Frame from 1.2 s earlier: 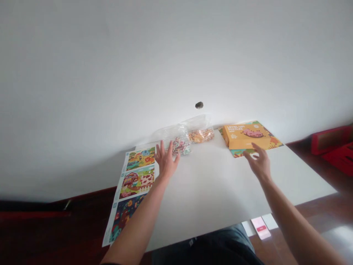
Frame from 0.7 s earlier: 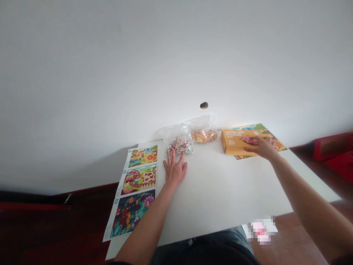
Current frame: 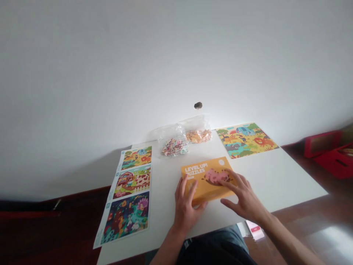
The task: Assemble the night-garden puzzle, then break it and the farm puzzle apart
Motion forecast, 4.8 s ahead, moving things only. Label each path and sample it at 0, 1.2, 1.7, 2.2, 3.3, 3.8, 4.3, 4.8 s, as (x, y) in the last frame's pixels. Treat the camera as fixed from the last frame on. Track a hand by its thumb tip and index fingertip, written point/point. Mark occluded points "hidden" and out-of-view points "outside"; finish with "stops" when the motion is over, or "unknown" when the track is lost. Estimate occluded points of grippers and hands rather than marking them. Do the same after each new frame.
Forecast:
orange puzzle box: (209, 181) (171, 180) (171, 180) (171, 180) (171, 180) (171, 180) (171, 180) (172, 184)
safari animal jigsaw puzzle: (247, 140) (239, 180) (237, 182) (232, 184) stops
elephant and tree puzzle pieces: hidden hidden hidden (242, 158) (234, 157) (229, 155) (226, 159) (221, 156)
left hand: (201, 198)/(196, 180) (158, 201)/(158, 187) (227, 213)/(225, 190) (225, 213)/(224, 192) (224, 214)/(224, 192) (224, 215)/(224, 192) (207, 203)/(206, 190) (156, 190)/(147, 183)
right hand: (226, 193)/(223, 177) (226, 181)/(228, 168) (247, 166)/(253, 167) (240, 154)/(245, 156) (229, 159)/(233, 158) (224, 158)/(229, 158) (223, 160)/(228, 159) (219, 159)/(222, 158)

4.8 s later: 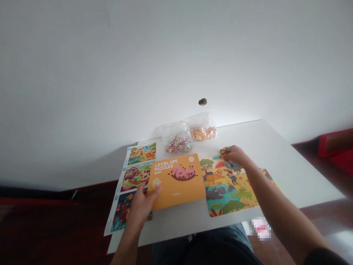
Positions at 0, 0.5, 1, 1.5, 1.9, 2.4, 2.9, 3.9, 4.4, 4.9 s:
orange puzzle box: (176, 180) (174, 168) stops
elephant and tree puzzle pieces: (226, 154) (216, 163) (214, 162) (200, 153) (177, 170) stops
lion puzzle pieces: hidden hidden hidden hidden (264, 189) (264, 185) (267, 181) (246, 178) (246, 182) (240, 162)
left hand: (160, 185)/(152, 178) (140, 147)/(135, 137) (214, 216)/(218, 199) (220, 216)/(223, 200) (220, 214)/(221, 198) (225, 211)/(226, 196) (225, 210)/(226, 195) (232, 208)/(236, 193) (243, 199)/(241, 184) (236, 182)/(234, 178)
right hand: (223, 157)/(226, 156) (213, 174)/(211, 157) (215, 171)/(214, 161) (199, 162)/(199, 153) (191, 158)/(192, 147) (258, 184)/(277, 184) (267, 171)/(273, 180) (246, 165)/(257, 171) (247, 163)/(252, 172) (246, 149)/(248, 157)

